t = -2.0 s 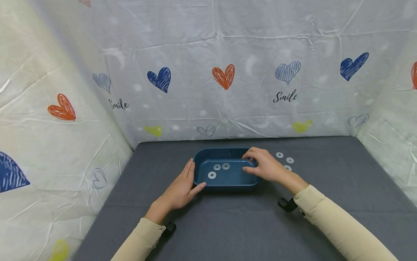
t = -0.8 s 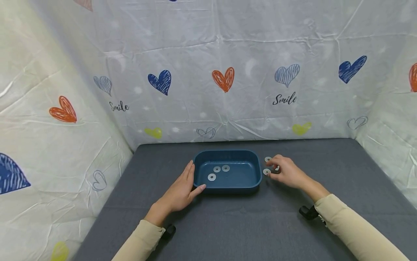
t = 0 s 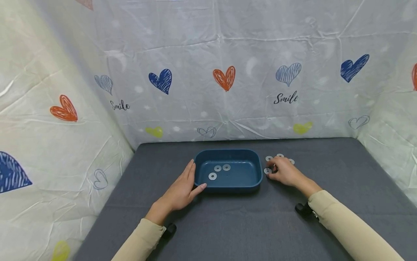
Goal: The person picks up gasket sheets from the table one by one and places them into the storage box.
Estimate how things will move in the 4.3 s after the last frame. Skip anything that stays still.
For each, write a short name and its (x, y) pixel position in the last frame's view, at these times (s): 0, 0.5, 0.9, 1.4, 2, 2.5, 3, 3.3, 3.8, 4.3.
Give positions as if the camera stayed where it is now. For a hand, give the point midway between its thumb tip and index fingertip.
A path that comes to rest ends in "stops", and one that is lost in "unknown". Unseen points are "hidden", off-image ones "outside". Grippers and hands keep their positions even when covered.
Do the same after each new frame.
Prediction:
silver ring gasket: (268, 171) (267, 171) (267, 171) (267, 170) (268, 169) (270, 167) (271, 165) (266, 164) (258, 163) (247, 165)
right hand: (253, 169) (253, 169) (253, 170) (253, 170) (253, 169) (254, 167) (255, 165) (250, 164) (242, 163) (231, 166)

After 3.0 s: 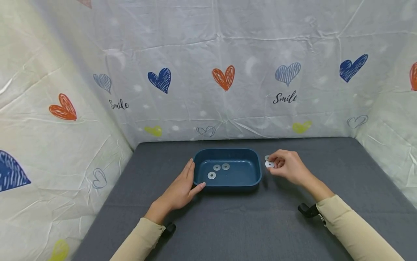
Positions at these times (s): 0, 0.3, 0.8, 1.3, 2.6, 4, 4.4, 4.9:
silver ring gasket: (270, 165) (265, 163) (257, 162) (246, 165) (226, 171) (226, 175) stops
right hand: (254, 164) (249, 164) (241, 163) (230, 165) (211, 170) (211, 172) (216, 167) (222, 170)

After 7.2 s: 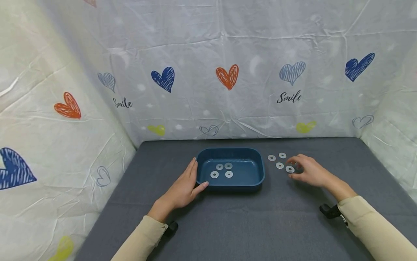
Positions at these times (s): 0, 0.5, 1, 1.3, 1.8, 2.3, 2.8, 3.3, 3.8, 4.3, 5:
silver ring gasket: (290, 169) (290, 169) (290, 169) (289, 168) (288, 168) (289, 169) (289, 168) (289, 169) (290, 167) (287, 166) (283, 164)
right hand: (272, 169) (271, 168) (272, 168) (273, 167) (273, 168) (273, 169) (273, 169) (273, 169) (273, 167) (270, 165) (265, 164)

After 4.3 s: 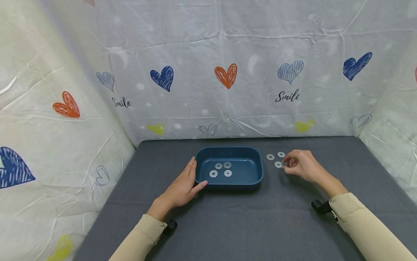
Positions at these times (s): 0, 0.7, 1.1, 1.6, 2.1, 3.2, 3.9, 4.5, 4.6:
silver ring gasket: (286, 165) (281, 163) (278, 163) (270, 161) (263, 161) (243, 162) (235, 163) stops
right hand: (269, 164) (264, 163) (261, 162) (255, 161) (247, 162) (227, 162) (220, 162) (223, 165) (223, 165)

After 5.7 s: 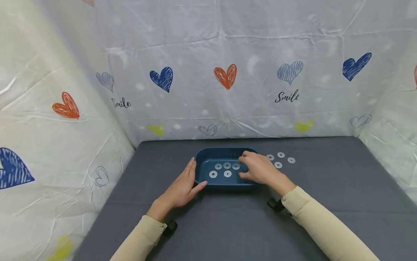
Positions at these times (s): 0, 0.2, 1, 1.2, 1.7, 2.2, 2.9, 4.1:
right hand: (225, 168) (228, 169) (248, 170) (254, 170) (262, 166) (265, 162) (262, 162) (262, 165)

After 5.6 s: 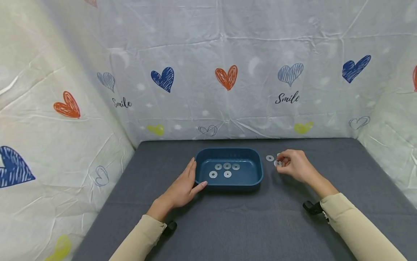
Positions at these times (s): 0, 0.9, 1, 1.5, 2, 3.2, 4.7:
silver ring gasket: (278, 163) (266, 163) (265, 163) (256, 163) (248, 164) (236, 170) (236, 175)
right hand: (262, 163) (251, 163) (249, 163) (241, 164) (232, 164) (220, 170) (225, 170)

